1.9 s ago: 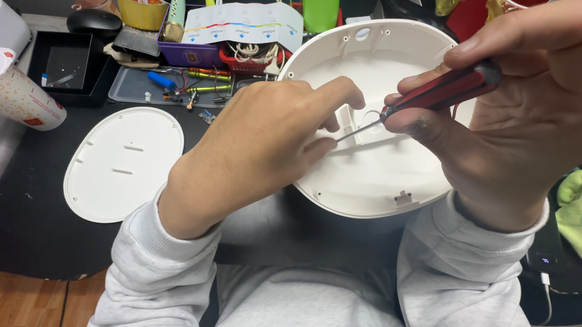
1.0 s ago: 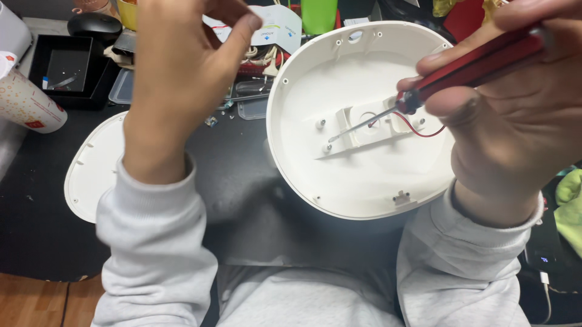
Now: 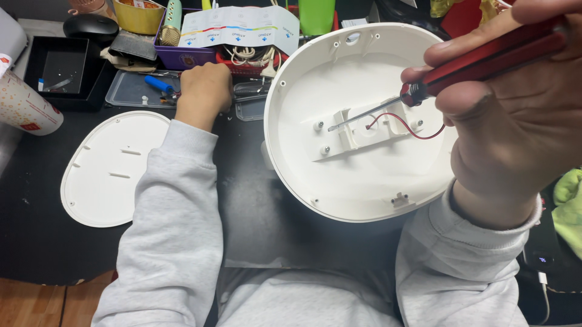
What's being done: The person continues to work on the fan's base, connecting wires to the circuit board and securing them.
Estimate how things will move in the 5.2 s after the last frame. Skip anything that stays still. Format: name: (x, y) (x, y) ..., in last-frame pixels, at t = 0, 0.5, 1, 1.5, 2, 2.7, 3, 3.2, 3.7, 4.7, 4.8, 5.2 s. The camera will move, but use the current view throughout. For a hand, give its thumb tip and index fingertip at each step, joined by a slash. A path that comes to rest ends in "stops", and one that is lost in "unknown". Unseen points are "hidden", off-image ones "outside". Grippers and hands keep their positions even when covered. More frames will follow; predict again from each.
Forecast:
white oval fan base: (366, 121) (366, 121) (366, 121) (366, 121) (366, 121) (366, 121) (366, 121) (366, 121) (366, 121) (338, 93) (337, 93) (345, 102)
red-handled screwdriver: (446, 78) (445, 80) (444, 80) (444, 81) (446, 79) (506, 52) (489, 96) (459, 106) (459, 98) (538, 103) (540, 89) (545, 69)
small circuit board with red wires: hidden hidden hidden hidden (195, 58) (310, 50) (301, 35) (361, 104) (375, 85) (455, 85) (470, 58) (506, 16)
left hand: (220, 93)/(224, 89) (218, 95)/(222, 88) (218, 91)/(219, 83) (213, 29)/(212, 27) outside outside/(209, 9) (302, 52)/(257, 67) (362, 124)/(320, 120) (367, 183)/(327, 158) (226, 159)/(241, 174) (221, 158)/(239, 171) (226, 159)/(246, 170)
right hand: (454, 91)/(521, 9) (457, 91)/(531, 11) (456, 94)/(533, 11) (457, 94)/(533, 11) (454, 94)/(523, 11) (484, 42)/(516, 18) (409, 86)/(437, 87) (375, 111)/(401, 70) (387, 72)/(385, 59) (482, 47)/(456, 67) (479, 37)/(471, 36) (482, 3)/(498, 7)

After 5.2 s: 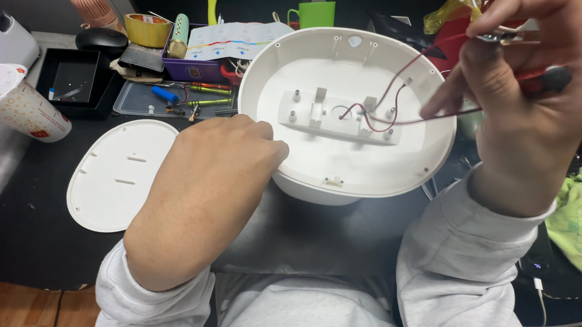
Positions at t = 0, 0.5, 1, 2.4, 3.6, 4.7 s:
red-handled screwdriver: (527, 86) (503, 102) (463, 145) (390, 176) (385, 174) (392, 177)
small circuit board with red wires: (491, 39) (445, 46) (375, 130) (345, 188) (341, 189) (347, 193)
left hand: (233, 166)/(252, 177) (235, 166)/(254, 177) (243, 169)/(261, 178) (260, 179)/(267, 195) (260, 179)/(269, 197) (264, 184)/(273, 207)
right hand: (470, 28)/(484, 31) (449, 98)/(454, 41) (367, 124)/(379, 120) (375, 173)/(340, 187) (351, 185)/(337, 189) (369, 185)/(345, 197)

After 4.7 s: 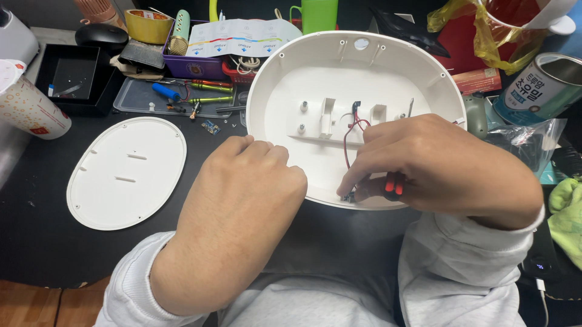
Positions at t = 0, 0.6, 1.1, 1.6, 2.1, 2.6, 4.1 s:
red-handled screwdriver: (396, 179) (389, 185) (386, 192) (381, 195) (387, 193) (388, 193) (383, 191)
left hand: (266, 184)/(274, 208) (268, 190)/(278, 214) (273, 196)/(281, 218) (275, 197)/(283, 218) (275, 202)/(283, 221) stops
right hand: (372, 186)/(348, 198) (358, 199)/(345, 201) (387, 197)/(356, 209) (389, 193)/(366, 201) (392, 195)/(360, 203) (387, 202)/(357, 204) (389, 201)/(359, 200)

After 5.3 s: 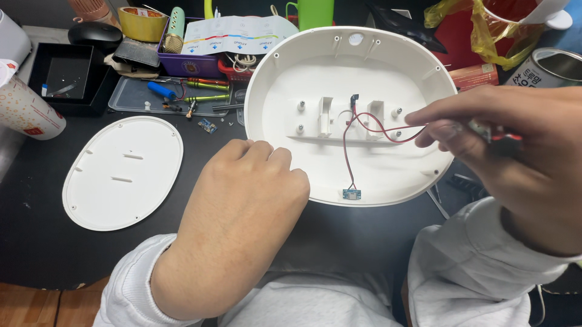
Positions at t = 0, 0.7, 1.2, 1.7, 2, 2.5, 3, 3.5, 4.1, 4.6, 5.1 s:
white oval fan base: (351, 117) (355, 108) (359, 91) (341, 109) (355, 111) (354, 114) (357, 113) (359, 114) (356, 118) stops
red-handled screwdriver: (496, 134) (454, 194) (429, 167) (435, 177) (455, 175) (450, 182) (450, 183) (448, 185) (434, 197) (432, 197) (436, 188)
left hand: (263, 188)/(275, 214) (282, 179)/(284, 195) (273, 85)/(256, 71) (220, 116)/(224, 104) (226, 123)/(226, 105) (223, 119)/(224, 111) (217, 81)/(229, 82) (254, 30)/(276, 17) (365, 175)/(372, 175) (340, 156)/(372, 173) (351, 162)/(375, 163)
right hand: (431, 116)/(415, 118) (402, 210)/(410, 186) (430, 163)/(403, 158) (442, 168)/(409, 177) (424, 170)/(419, 177) (427, 178)/(417, 184) (423, 181)/(415, 184) (422, 185)/(412, 189) (427, 194)/(403, 196) (424, 197)/(401, 198) (437, 182)/(406, 190)

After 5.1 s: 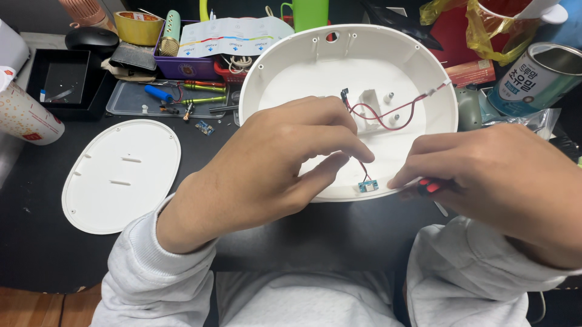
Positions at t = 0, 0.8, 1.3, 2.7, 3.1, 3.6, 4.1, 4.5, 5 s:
white oval fan base: (348, 113) (345, 110) (341, 98) (338, 101) (338, 101) (337, 99) (348, 92) (354, 88) (358, 90)
red-handled screwdriver: (432, 184) (426, 179) (420, 163) (422, 166) (422, 167) (422, 164) (431, 156) (435, 150) (534, 134)
left hand: (343, 159)/(366, 159) (345, 162)/(357, 169) (340, 139)/(352, 142) (354, 169)/(362, 174) (354, 167)/(351, 175) (348, 190)/(350, 177) (328, 161)/(351, 161) (326, 150)/(337, 157) (319, 154)/(333, 163)
right hand: (432, 178)/(402, 187) (429, 175)/(397, 185) (433, 163)/(398, 157) (430, 167)/(403, 166) (429, 166)/(399, 166) (427, 169)/(395, 159) (425, 162)/(392, 157) (408, 164)/(391, 148) outside/(539, 146)

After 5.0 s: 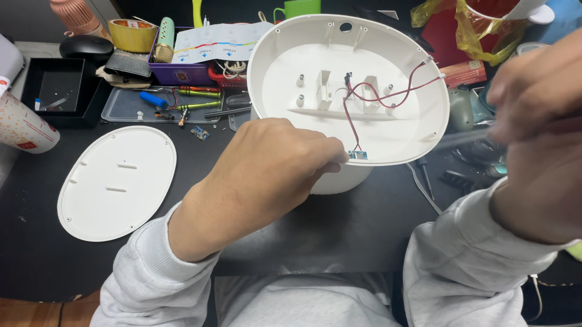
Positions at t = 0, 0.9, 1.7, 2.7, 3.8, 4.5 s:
red-handled screwdriver: (518, 132) (457, 114) (455, 113) (449, 118) (405, 117) (416, 121)
left hand: (312, 156)/(326, 165) (296, 168)/(311, 179) (291, 172)/(313, 179) (289, 174)/(309, 182) (292, 177)/(307, 184) (294, 176)/(308, 184)
right hand: outside/(525, 144) (476, 125)/(487, 82) (475, 127)/(479, 82) (470, 144)/(492, 82) (392, 131)/(457, 56) (416, 130)/(480, 65)

